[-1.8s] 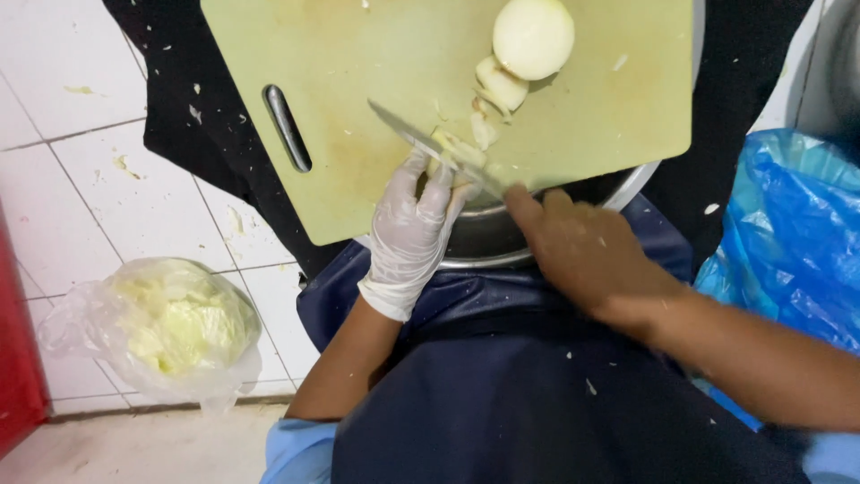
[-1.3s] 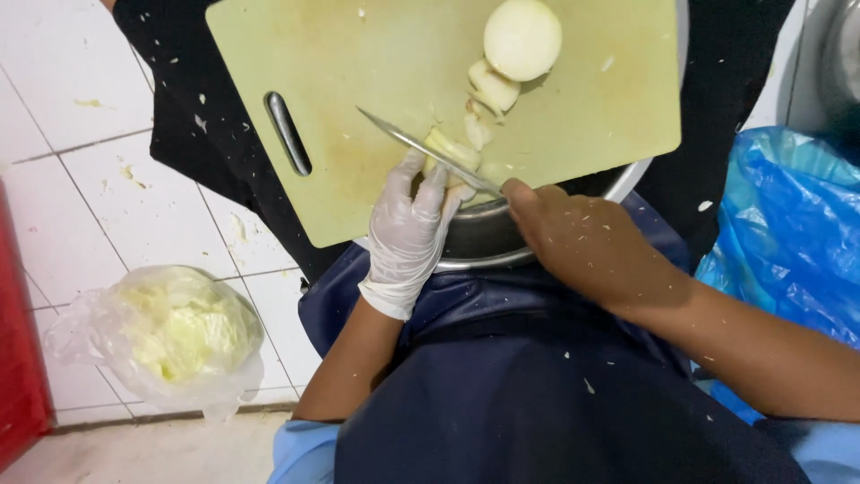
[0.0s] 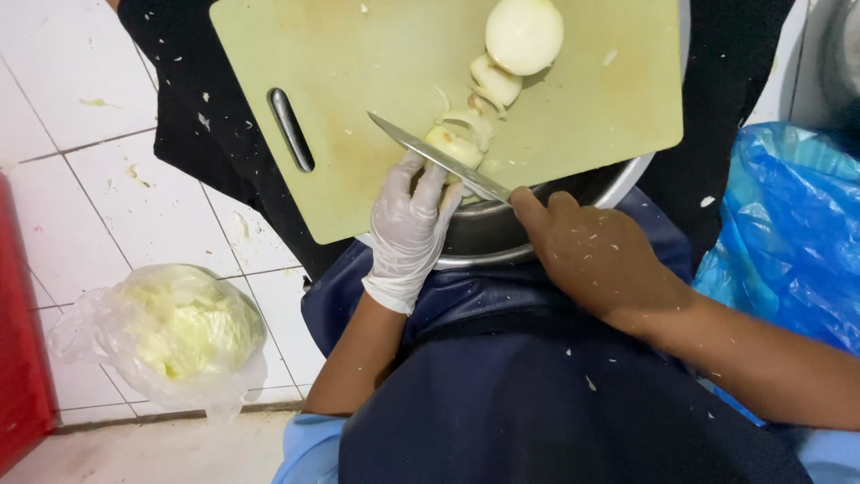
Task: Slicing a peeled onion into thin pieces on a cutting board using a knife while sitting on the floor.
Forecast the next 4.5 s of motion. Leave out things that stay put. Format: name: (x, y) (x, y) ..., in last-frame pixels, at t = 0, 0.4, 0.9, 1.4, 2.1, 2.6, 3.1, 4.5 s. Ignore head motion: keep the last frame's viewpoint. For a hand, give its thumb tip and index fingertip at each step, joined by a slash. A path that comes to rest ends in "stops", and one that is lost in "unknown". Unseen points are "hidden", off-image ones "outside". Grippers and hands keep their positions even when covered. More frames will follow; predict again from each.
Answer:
kitchen knife: (450, 164) (456, 160) (450, 167) (442, 151) (440, 155) (451, 119) (433, 132) (548, 81)
peeled onion half: (449, 153) (448, 149) (447, 154) (450, 155) (446, 155) (450, 150) (446, 149) (439, 132)
pile of onion slices: (490, 91) (490, 91) (490, 91) (490, 91) (490, 91) (490, 91) (490, 91) (505, 119)
left hand: (466, 182)/(444, 154) (467, 177)/(449, 158) (458, 173)/(448, 154) (469, 182)/(445, 159) (468, 176)/(446, 156) (469, 176)/(442, 157) (469, 174)/(446, 152) (463, 147)/(418, 98)
right hand: (543, 223)/(527, 192) (555, 232)/(536, 200) (556, 227)/(528, 193) (524, 202)/(520, 178) (526, 203)/(521, 184) (505, 177)/(519, 161) (526, 173)/(504, 155) (638, 127)/(626, 103)

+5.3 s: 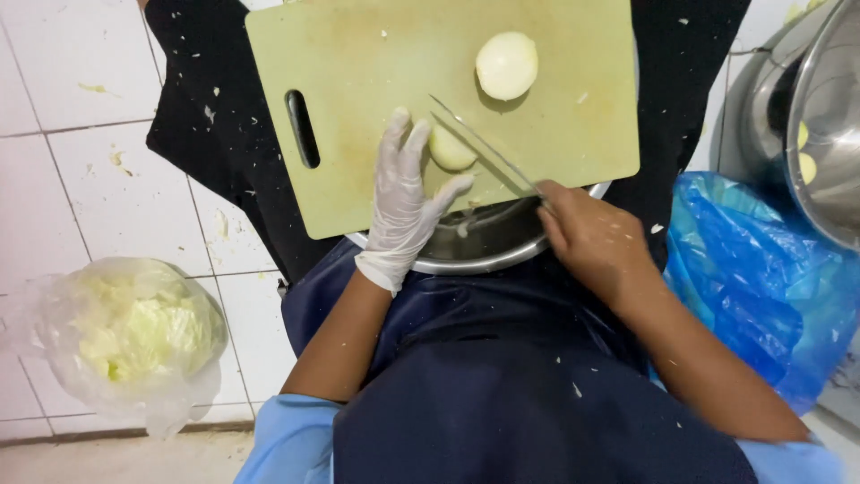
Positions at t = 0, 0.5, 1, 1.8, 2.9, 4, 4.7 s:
kitchen knife: (494, 153) (455, 160) (440, 145) (449, 157) (445, 146) stops
peeled onion half: (450, 148) (440, 146) (433, 147) (437, 161) (429, 159) (435, 157) (438, 158)
left hand: (471, 180)/(430, 124) (464, 165)/(440, 140) (462, 163)/(439, 142) (464, 173)/(439, 151) (461, 169)/(439, 151) (457, 166)/(441, 146) (456, 170)/(433, 142)
right hand: (546, 212)/(552, 188) (522, 208)/(523, 194) (510, 188)/(500, 168) (502, 206)/(513, 192) (500, 196)/(500, 176) (491, 197)/(506, 203) (483, 208)/(491, 202)

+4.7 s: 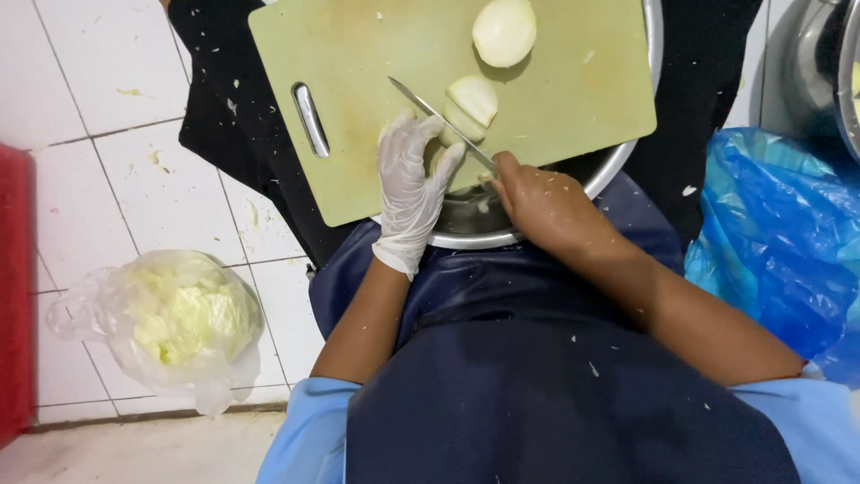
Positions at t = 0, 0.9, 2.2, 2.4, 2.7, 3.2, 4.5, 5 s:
kitchen knife: (454, 130) (466, 121) (587, 94) (575, 108) (548, 149) (596, 149) (474, 130) (479, 119)
peeled onion half: (447, 136) (448, 128) (470, 127) (501, 119) (502, 158) hidden hidden hidden
peeled onion half: (504, 32) (504, 32) (504, 32) (504, 32) (504, 32) (487, 73) (473, 133) (476, 134)
left hand: (467, 146)/(441, 119) (461, 133)/(443, 123) (502, 144)/(454, 83) (522, 162)/(493, 91) (470, 140)/(475, 102) (501, 81)/(491, 63) (486, 168)/(474, 131) (486, 168)/(475, 134)
right hand: (499, 185)/(508, 178) (511, 182)/(516, 174) (617, 167)/(627, 149) (612, 164)/(618, 148) (617, 184)/(610, 168) (671, 202)/(664, 180) (534, 196)/(529, 172) (538, 184)/(534, 164)

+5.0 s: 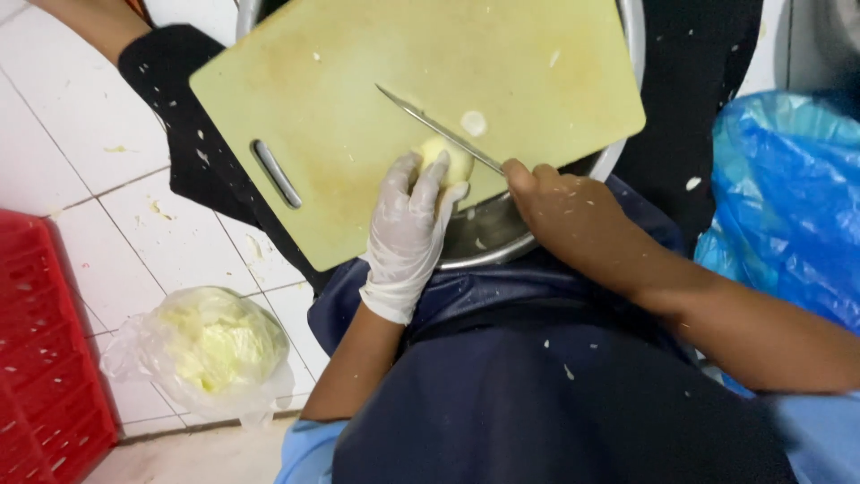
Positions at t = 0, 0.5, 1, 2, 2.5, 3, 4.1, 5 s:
kitchen knife: (451, 137) (445, 135) (436, 140) (420, 78) (412, 93) (390, 136) (416, 134) outside
peeled onion half: (446, 161) (449, 161) (448, 159) (422, 173) (432, 167) (422, 181) (457, 146) (411, 155)
left hand: (466, 190)/(446, 160) (467, 193)/(443, 178) (465, 192)/(438, 174) (398, 188)/(406, 165) (398, 183)/(416, 166) (395, 178)/(406, 171) (445, 156)/(452, 140) (440, 131)/(492, 57)
right hand: (525, 196)/(518, 175) (523, 199)/(511, 170) (504, 187)/(508, 171) (499, 175)/(463, 113) (488, 169)/(461, 110) (462, 184)/(442, 134) (494, 198)/(470, 131) (499, 136)/outside

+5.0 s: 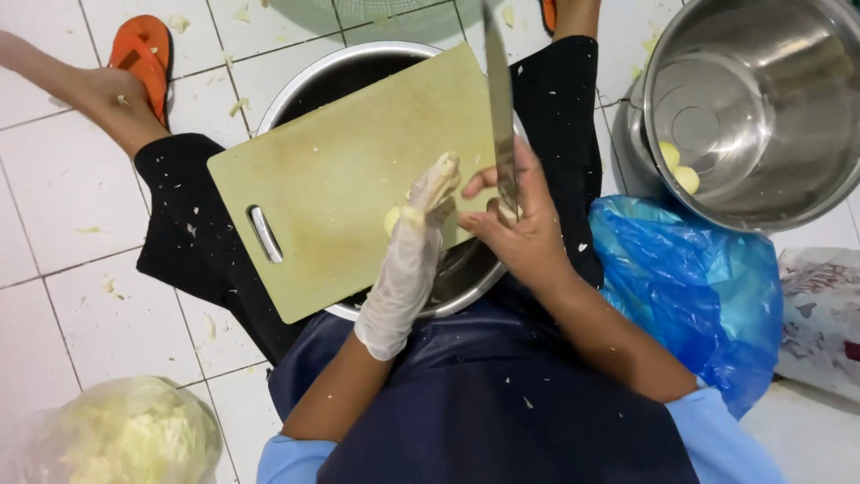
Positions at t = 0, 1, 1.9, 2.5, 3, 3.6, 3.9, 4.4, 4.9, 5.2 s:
kitchen knife: (503, 121) (471, 122) (439, 220) (412, 232) (401, 229) (397, 235) (403, 203) (398, 209) (395, 220) (394, 233)
peeled onion half: (399, 222) (424, 209) (409, 230) (399, 226) (396, 224) (395, 228) (396, 222) (398, 224) stops
left hand: (422, 205)/(454, 167) (421, 207)/(436, 213) (432, 244)/(400, 216) (418, 244)/(401, 228) (418, 245)/(399, 229) (416, 244)/(400, 232) (415, 243)/(397, 232) (415, 241)/(396, 233) stops
right hand: (458, 217)/(505, 126) (453, 208)/(467, 120) (481, 266)/(478, 239) (477, 267)/(474, 256) (466, 264)/(460, 250) (461, 261)/(454, 246) (450, 246)/(449, 231) (445, 245)/(447, 232) (449, 251)/(447, 238) (458, 252)/(449, 242)

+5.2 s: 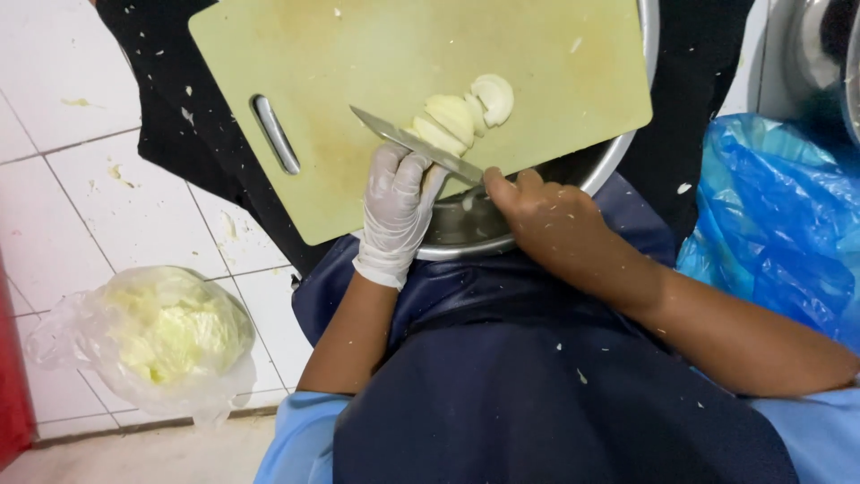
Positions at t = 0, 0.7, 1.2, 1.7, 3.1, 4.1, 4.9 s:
kitchen knife: (430, 152) (443, 136) (437, 151) (445, 132) (466, 143) (465, 140) (436, 152)
right hand: (509, 184)/(500, 170) (502, 185)/(504, 164) (510, 190)/(505, 173) (503, 189)/(513, 174) (518, 196)/(531, 182) (514, 196)/(518, 177) (502, 208)/(504, 188)

